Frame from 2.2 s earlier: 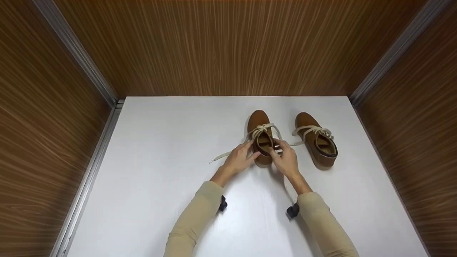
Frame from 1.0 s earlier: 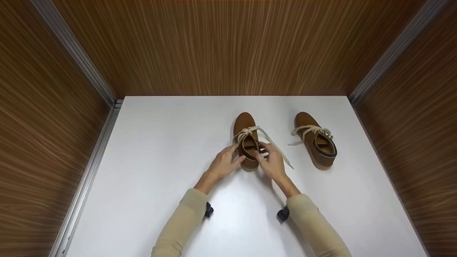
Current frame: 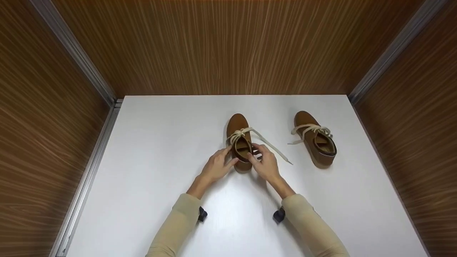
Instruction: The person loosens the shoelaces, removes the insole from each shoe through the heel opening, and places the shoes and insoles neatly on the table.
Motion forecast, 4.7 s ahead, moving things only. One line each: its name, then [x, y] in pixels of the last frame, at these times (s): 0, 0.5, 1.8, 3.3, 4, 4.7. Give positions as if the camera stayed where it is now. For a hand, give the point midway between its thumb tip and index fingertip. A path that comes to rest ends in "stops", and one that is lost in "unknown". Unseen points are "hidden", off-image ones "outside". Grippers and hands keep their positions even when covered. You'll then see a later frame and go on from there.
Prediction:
left hand: [238, 150] [238, 150] [234, 139] [232, 141] [228, 139] [222, 141]
right hand: [253, 147] [254, 147] [260, 131] [259, 135] [264, 136] [272, 138]

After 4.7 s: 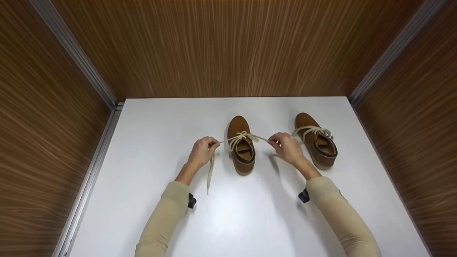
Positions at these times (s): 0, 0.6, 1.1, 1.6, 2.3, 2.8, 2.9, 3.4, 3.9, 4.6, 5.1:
left hand: [223, 143] [221, 143] [219, 142] [213, 142] [207, 142] [207, 143] [208, 143] [213, 145] [221, 146] [235, 144] [236, 144]
right hand: [272, 140] [276, 143] [278, 142] [280, 141] [287, 141] [288, 143] [287, 143] [282, 145] [273, 146] [257, 139] [256, 140]

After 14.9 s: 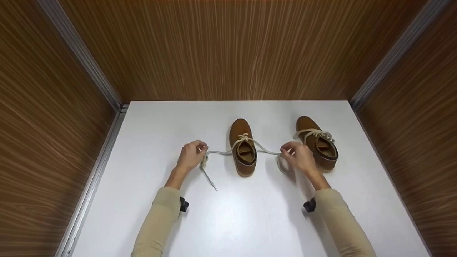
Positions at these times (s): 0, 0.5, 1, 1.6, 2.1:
left hand: [211, 146] [227, 148] [240, 143] [244, 140] [245, 141]
right hand: [285, 148] [271, 147] [258, 142] [252, 138] [251, 140]

